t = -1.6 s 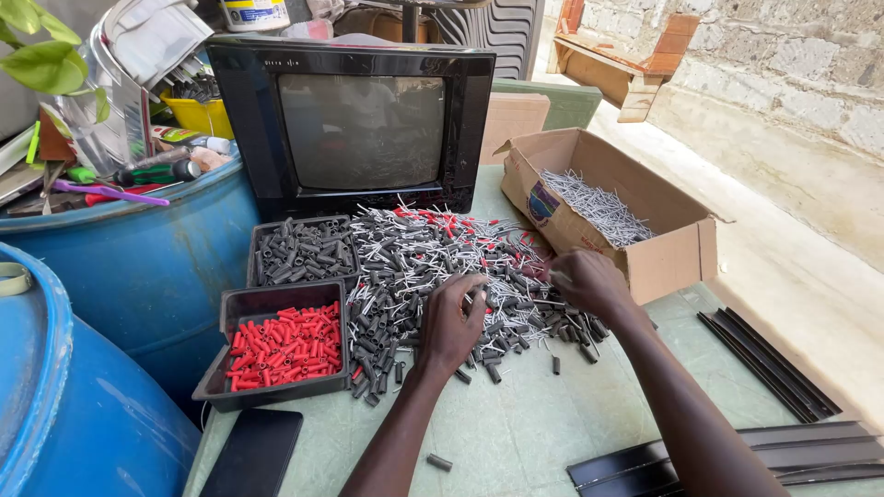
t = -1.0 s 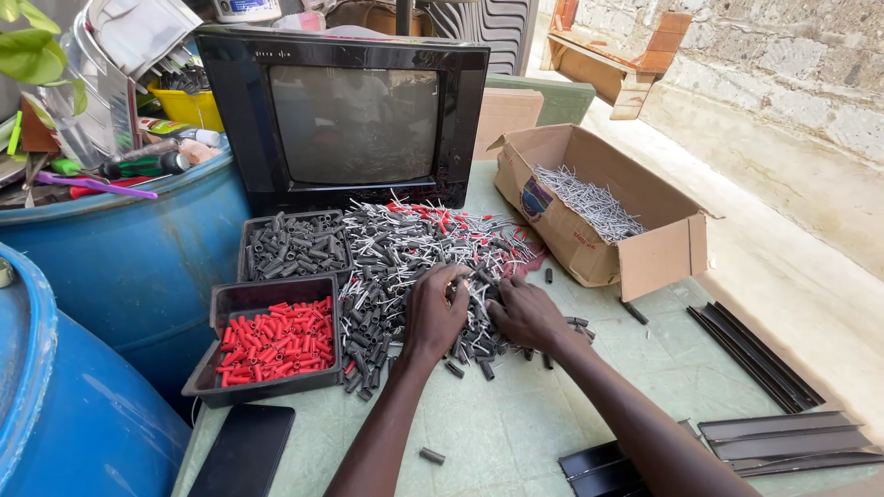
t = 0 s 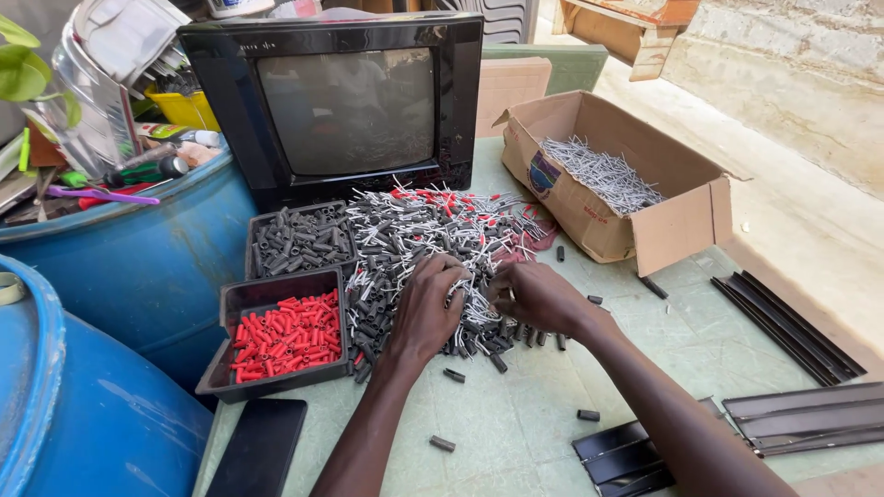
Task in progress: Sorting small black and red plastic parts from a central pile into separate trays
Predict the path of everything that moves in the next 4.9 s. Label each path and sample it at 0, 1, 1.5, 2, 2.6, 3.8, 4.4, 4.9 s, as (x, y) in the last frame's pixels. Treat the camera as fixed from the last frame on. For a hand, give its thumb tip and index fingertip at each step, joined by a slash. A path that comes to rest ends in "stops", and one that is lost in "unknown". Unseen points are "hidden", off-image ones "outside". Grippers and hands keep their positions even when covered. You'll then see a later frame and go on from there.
bunch of white plastic sticks: hidden hidden hidden hidden hidden (496, 267) (513, 264) (647, 135)
left hand: (459, 296)/(472, 281) (458, 315)/(464, 307) (450, 314)/(467, 289) (452, 312)/(468, 291) (452, 311)/(468, 289) (450, 286)/(460, 269) (447, 284)/(462, 268) (459, 309)/(465, 289)
right hand: (492, 305)/(498, 303) (478, 317)/(486, 297) (475, 313)/(484, 295) (471, 318)/(479, 301) (466, 327)/(488, 308) (491, 253)/(485, 257) (505, 239)/(500, 255) (650, 108)/(642, 114)

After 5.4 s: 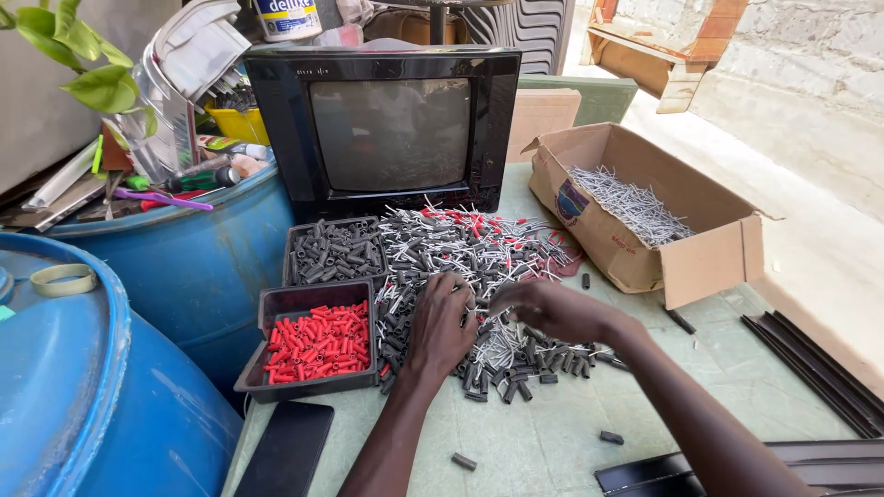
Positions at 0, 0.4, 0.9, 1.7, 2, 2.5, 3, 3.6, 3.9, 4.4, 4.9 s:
bunch of white plastic sticks: hidden hidden hidden hidden hidden hidden (521, 290) (513, 286) (524, 279) (642, 216) hidden
left hand: (469, 316)/(468, 312) (463, 305)/(467, 298) (495, 353)/(491, 342) (482, 301)/(482, 305) (482, 306)/(482, 311) (481, 309)/(479, 311) (473, 298)/(473, 304) (493, 299)/(495, 306) (496, 292)/(495, 293) (512, 329)/(520, 317) (515, 333)/(522, 327)
right hand: (515, 314)/(485, 313) (512, 341)/(497, 346) (523, 326)/(527, 324) (519, 307)/(515, 310) (506, 334)/(509, 318) (498, 331)/(501, 323) (523, 294)/(509, 299) (509, 274)/(513, 298) (529, 259)/(524, 277) (626, 227)/(637, 212) (593, 361)/(583, 346)

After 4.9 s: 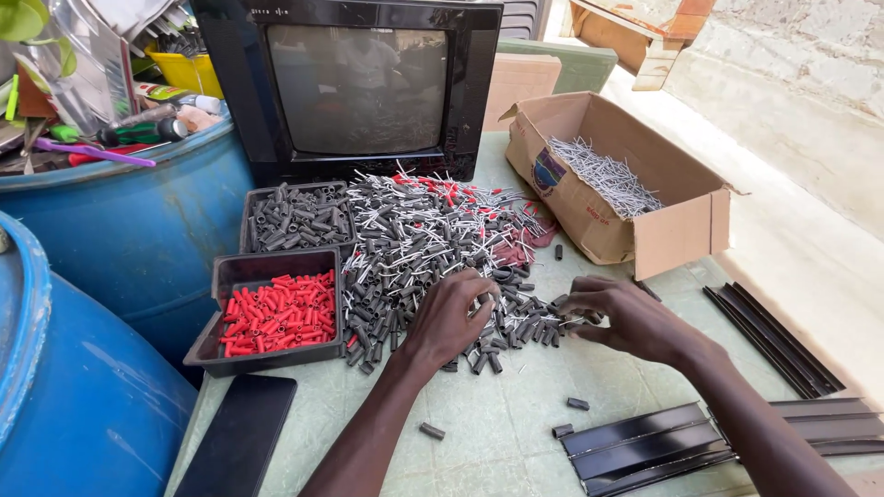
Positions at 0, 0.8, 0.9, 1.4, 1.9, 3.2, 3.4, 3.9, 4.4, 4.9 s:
few white plastic sticks: hidden (554, 317) (558, 321) (560, 323) (589, 295) (615, 306) (600, 316) (577, 276) (661, 323) (677, 312)
left hand: (490, 304)/(498, 297) (533, 346)/(547, 329) (535, 346)/(546, 333) (521, 335)/(533, 327) (528, 344)/(533, 338) (532, 335)/(542, 318) (531, 342)/(543, 328) (526, 340)/(531, 325) stops
right hand: (568, 332)/(559, 317) (552, 321)/(555, 320) (561, 327)/(558, 327) (562, 324)/(557, 327) (589, 289)/(581, 289) (603, 287)/(595, 297) (587, 309)/(588, 324) (567, 268)/(571, 281) (658, 326)/(659, 333) (597, 336)/(600, 335)

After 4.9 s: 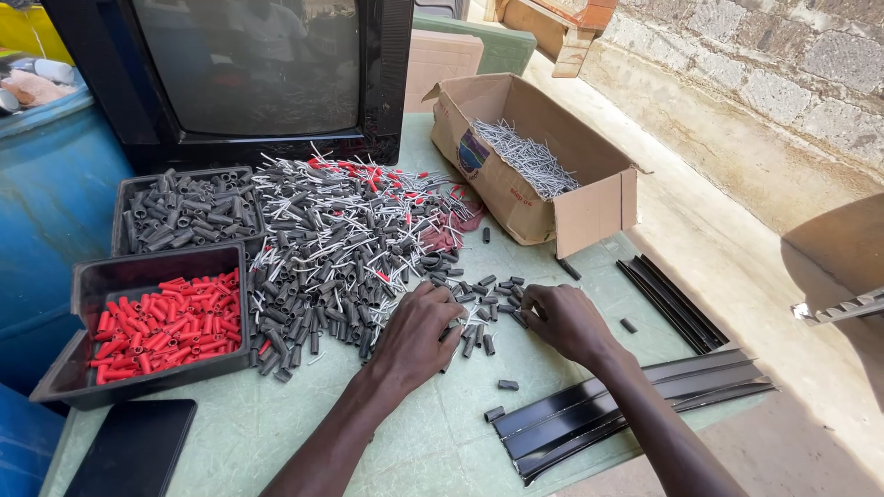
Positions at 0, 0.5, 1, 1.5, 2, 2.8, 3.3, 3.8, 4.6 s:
few white plastic sticks: (595, 288) (608, 277) (580, 290) (541, 130) hidden hidden hidden hidden hidden
handful of black plastic tubes: hidden hidden hidden hidden (511, 296) (513, 290) (541, 324) (567, 326) (589, 335)
right hand: (525, 317)/(527, 315) (614, 267)/(601, 283) (579, 291)/(585, 290) (544, 131)/(544, 126) (568, 282)/(575, 272) (500, 304)/(506, 281) (537, 315)/(532, 303) (579, 322)/(564, 311) (491, 388)/(477, 357)

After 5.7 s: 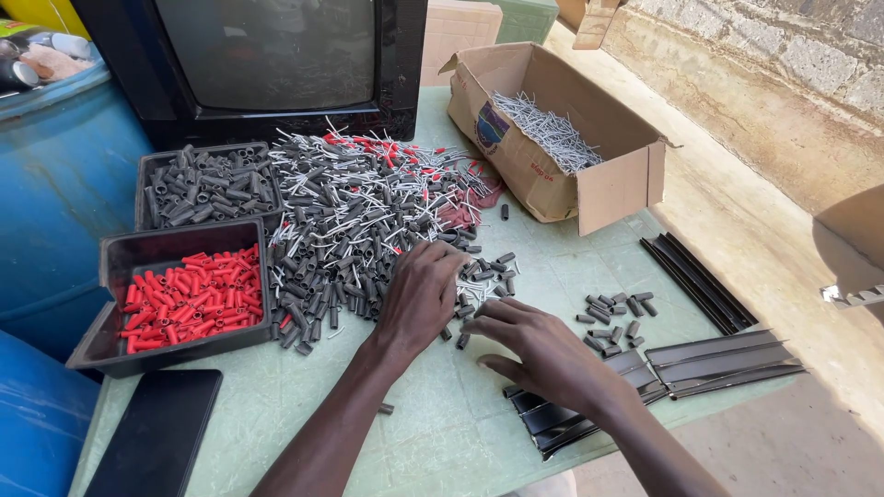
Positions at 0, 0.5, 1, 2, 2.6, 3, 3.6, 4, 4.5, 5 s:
short black plastic tube: (511, 391) (512, 385) (508, 363) hidden hidden hidden hidden hidden hidden hidden
left hand: (451, 269)/(471, 256) (448, 317)/(454, 317) (436, 340)/(449, 318) (444, 311)/(447, 309) (446, 303)/(453, 304) (446, 296)/(457, 286) (454, 294)/(467, 281) (457, 296)/(466, 286) stops
right hand: (473, 359)/(459, 333) (496, 401)/(514, 391) (516, 374)/(513, 369) (557, 396)/(538, 375) (683, 363)/(667, 364) (524, 298)/(517, 284) (561, 296)/(564, 286) (489, 269)/(494, 258) (545, 251)/(538, 250) (617, 289)/(599, 290)

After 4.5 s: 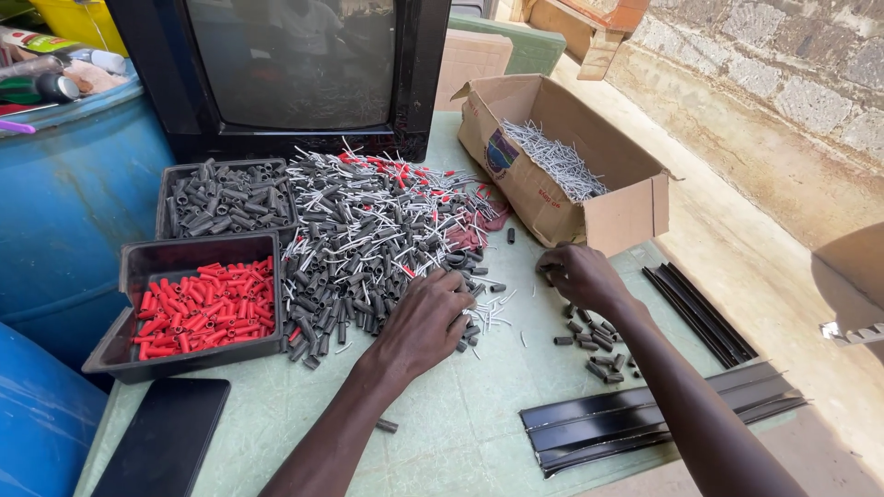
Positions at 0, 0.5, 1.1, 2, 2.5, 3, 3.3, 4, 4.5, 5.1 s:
left hand: (465, 318)/(472, 309) (467, 319)/(473, 311) (462, 320)/(473, 308) (446, 356)/(442, 332) (460, 344)/(451, 336) (423, 333)/(428, 326) (439, 351)/(442, 330) (438, 360)/(448, 341) (440, 335)/(456, 303) (440, 368)/(446, 351)
right hand: (549, 275)/(542, 274) (619, 315)/(601, 315) (594, 311)/(588, 308) (472, 352)/(469, 335) (500, 316)/(499, 324) (495, 308)/(487, 316) (465, 341)/(464, 320) (469, 354)/(468, 331) (481, 318)/(480, 321) (461, 361)/(465, 344)

